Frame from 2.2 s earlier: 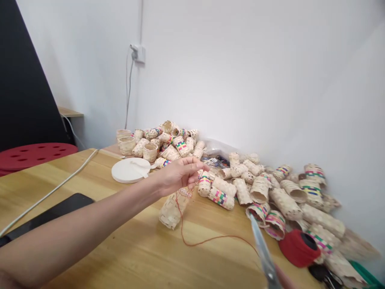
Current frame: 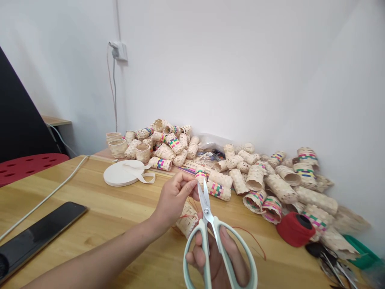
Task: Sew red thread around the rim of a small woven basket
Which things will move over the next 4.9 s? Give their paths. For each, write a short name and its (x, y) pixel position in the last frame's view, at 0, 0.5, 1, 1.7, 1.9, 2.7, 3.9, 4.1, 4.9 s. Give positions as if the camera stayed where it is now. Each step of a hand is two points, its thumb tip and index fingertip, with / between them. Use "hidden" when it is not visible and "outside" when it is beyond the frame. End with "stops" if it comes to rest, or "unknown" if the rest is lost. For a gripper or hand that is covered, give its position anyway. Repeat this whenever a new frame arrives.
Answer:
white-handled scissors: (209, 222) (259, 208) (276, 235) (303, 276) stops
small plain woven basket: (187, 220) (186, 217) (183, 218) (175, 223) (181, 215) (185, 219) (156, 183) (160, 186) (162, 189)
length of red thread: (249, 234) (212, 225) (214, 226) (201, 224) (207, 222) (223, 225) (175, 212) (208, 224) (232, 230)
left hand: (199, 180)/(194, 185) (194, 182)/(188, 188) (188, 179)/(184, 184) (182, 184)/(177, 188) (183, 187)/(179, 191) (185, 233)/(195, 211) (163, 180)/(153, 167) (163, 186)/(164, 174) (160, 188)/(164, 180)
right hand: (206, 235)/(199, 220) (248, 214)/(241, 206) unknown

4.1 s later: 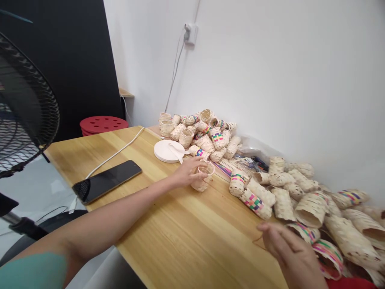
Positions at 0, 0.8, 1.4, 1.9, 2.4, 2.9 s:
small plain woven basket: (202, 176) (202, 179) (195, 184) (205, 182) (199, 165) (195, 167)
length of red thread: (257, 239) (294, 263) (294, 263) (294, 263) (294, 263) (287, 246)
left hand: (206, 177)/(207, 166) (202, 177)/(206, 171) (205, 169)/(204, 173) (205, 159)/(204, 169) (196, 150)/(196, 159) (195, 154)/(194, 159)

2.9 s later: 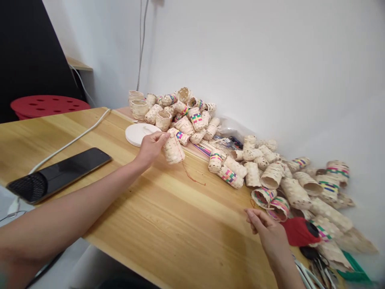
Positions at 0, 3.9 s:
small plain woven basket: (173, 149) (202, 170)
length of red thread: (253, 206) (346, 258)
left hand: (170, 134)/(171, 140) (322, 228)/(321, 201)
right hand: (245, 209)/(242, 211) (319, 221)/(314, 223)

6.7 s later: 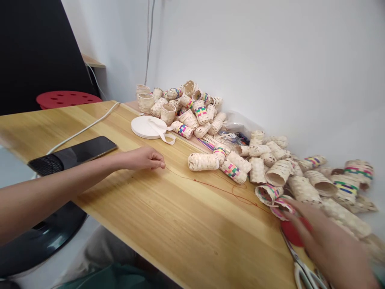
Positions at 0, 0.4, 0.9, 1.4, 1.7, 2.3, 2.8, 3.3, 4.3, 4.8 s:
length of red thread: (220, 189) (232, 193) (226, 187) (228, 186) (225, 185) (205, 189) stops
left hand: (166, 167)/(156, 172) (165, 166)/(156, 173) (194, 193)/(193, 199) (209, 185)/(205, 191) (207, 186)/(204, 191) (204, 188)/(203, 191) (204, 187)/(201, 195) (204, 190)/(202, 193) stops

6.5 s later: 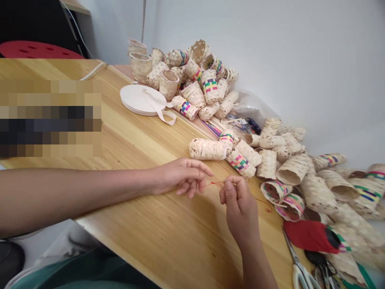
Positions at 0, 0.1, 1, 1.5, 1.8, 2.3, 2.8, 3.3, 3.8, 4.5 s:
length of red thread: (214, 183) (211, 182) (210, 183) (216, 177) (213, 180) (204, 184) (209, 181) (209, 178) (210, 176) (213, 180)
left hand: (210, 177)/(212, 179) (211, 176)/(213, 181) (208, 188)/(205, 192) (210, 182)/(207, 185) (211, 188)/(212, 178) (211, 174)/(210, 182) (210, 175)/(204, 178) (206, 171)/(200, 177) (203, 163)/(200, 170) (203, 171)/(206, 166)
right hand: (227, 181)/(224, 187) (226, 181)/(223, 188) (216, 186)/(212, 186) (228, 179)/(225, 183) (219, 183)/(215, 185) (214, 186)/(215, 179) (214, 184)/(209, 189) (220, 181)/(217, 188) (219, 183)/(218, 192) (227, 179)/(224, 189)

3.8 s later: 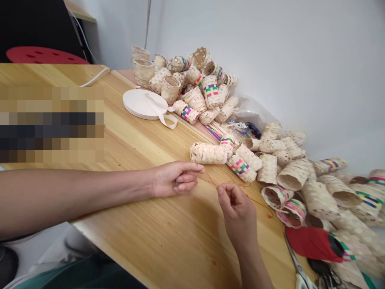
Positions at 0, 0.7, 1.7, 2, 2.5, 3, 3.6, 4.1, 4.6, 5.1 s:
length of red thread: (211, 181) (213, 185) (213, 192) (215, 198) (227, 186) (242, 189) (238, 188) (233, 192) stops
left hand: (204, 167)/(201, 174) (204, 175)/(207, 170) (191, 196)/(203, 198) (188, 200)/(199, 206) (220, 182)/(228, 168) (249, 197)/(238, 198) (245, 191)/(238, 190) (240, 196)/(231, 199) (233, 195)/(228, 194) (231, 199)/(224, 200)
right hand: (219, 188)/(219, 196) (228, 184)/(224, 194) (232, 182)/(227, 196) (237, 181)/(232, 190) (234, 184)/(229, 196) (244, 183)/(238, 192) (241, 182)/(235, 192) (246, 185)/(242, 193) (240, 185)/(235, 195) (245, 181)/(240, 191)

